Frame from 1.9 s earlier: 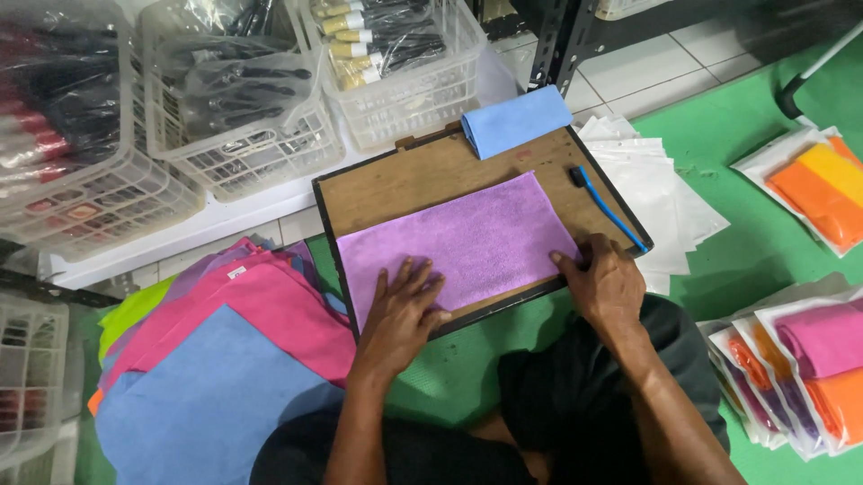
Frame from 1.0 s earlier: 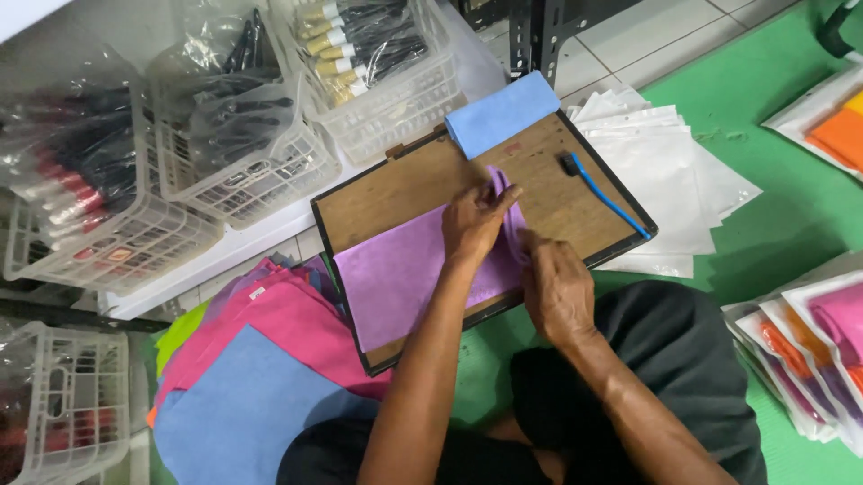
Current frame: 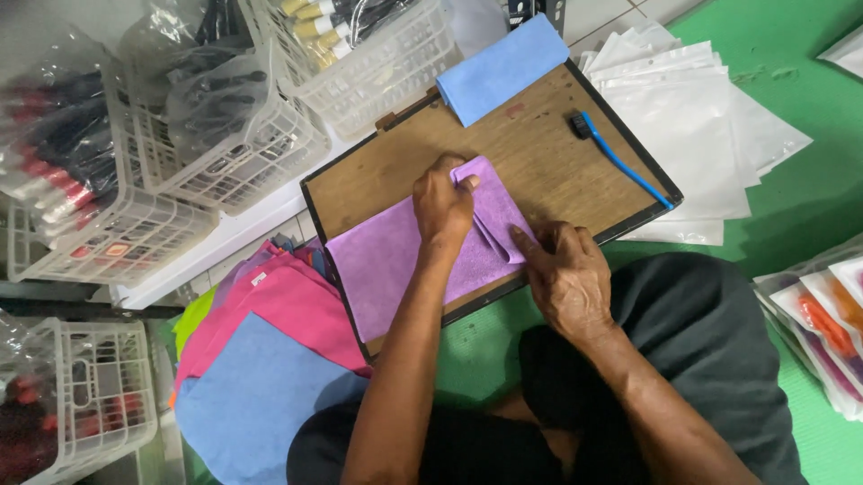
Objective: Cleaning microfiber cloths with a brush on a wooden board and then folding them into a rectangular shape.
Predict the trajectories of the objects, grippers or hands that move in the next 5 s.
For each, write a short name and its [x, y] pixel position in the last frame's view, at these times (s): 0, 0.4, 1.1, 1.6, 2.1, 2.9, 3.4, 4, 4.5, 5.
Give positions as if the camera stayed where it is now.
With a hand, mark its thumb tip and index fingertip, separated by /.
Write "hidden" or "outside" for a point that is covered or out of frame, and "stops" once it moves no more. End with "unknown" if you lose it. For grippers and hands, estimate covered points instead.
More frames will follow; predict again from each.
purple microfiber cloth: [425, 252] [424, 250] [415, 263] [409, 264] [405, 263] [423, 252] [410, 265] [411, 262] [421, 257] [420, 258]
left hand: [474, 175]/[466, 163] [478, 189]/[466, 176] [470, 193]/[447, 182] [444, 200]/[424, 168] [443, 204]/[425, 172] [353, 244]/[351, 235] [350, 245]/[350, 230] [353, 248]/[358, 232] [365, 244]/[356, 211] [377, 231]/[363, 206]
right hand: [529, 258]/[509, 233] [511, 264]/[529, 237] [489, 281]/[483, 259] [474, 289]/[447, 255] [437, 295]/[437, 241] [485, 247]/[488, 208] [382, 353]/[362, 311] [377, 336]/[363, 320] [418, 304]/[417, 290] [421, 308]/[421, 297]

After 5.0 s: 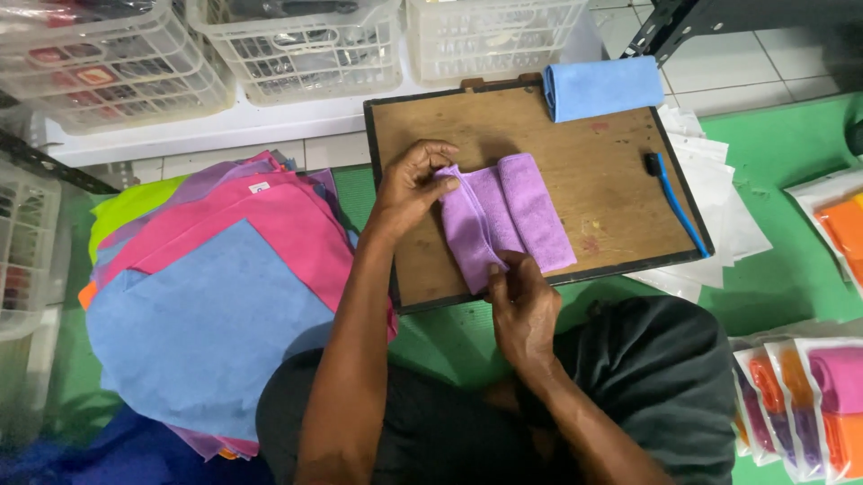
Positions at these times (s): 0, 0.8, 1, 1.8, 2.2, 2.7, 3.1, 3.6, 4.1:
purple microfiber cloth: [504, 221] [500, 220] [499, 217] [504, 215] [513, 218] [522, 217] [529, 212] [531, 220] [527, 222]
left hand: [458, 181]/[456, 152] [470, 176]/[464, 139] [446, 177]/[445, 118] [446, 248]/[463, 194] [455, 237]/[467, 210] [495, 199]/[493, 173] [510, 188]/[502, 175] [503, 183]/[501, 177] [492, 187]/[502, 169]
right hand: [493, 268]/[494, 258] [490, 272]/[496, 253] [492, 273]/[491, 266] [490, 275]/[494, 268] [526, 276]/[529, 283] [545, 248]/[550, 235] [553, 235]/[558, 229] [559, 236]/[560, 236] [554, 233]/[562, 227]

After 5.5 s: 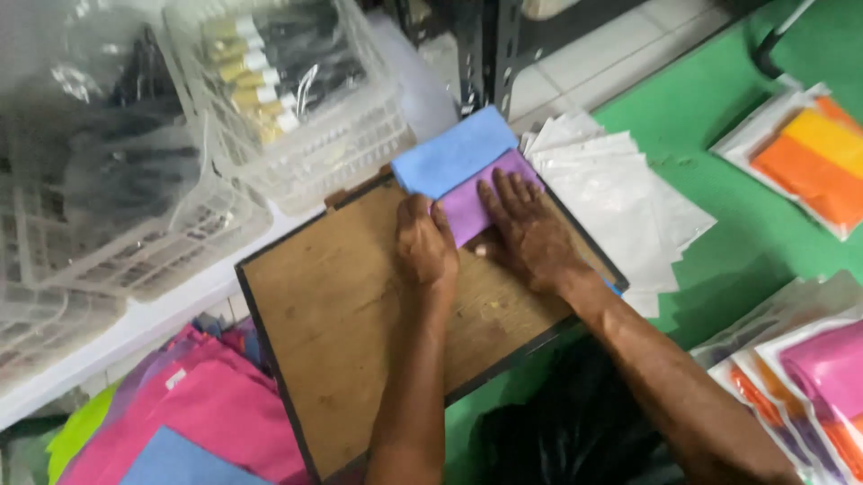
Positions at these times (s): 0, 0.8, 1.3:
purple microfiber cloth: [483, 199] [484, 204] [483, 180]
left hand: [438, 207]/[432, 206] [387, 215]/[383, 197] [394, 184]/[399, 154]
right hand: [475, 252]/[482, 180] [487, 284]/[475, 281] [469, 227]/[440, 202]

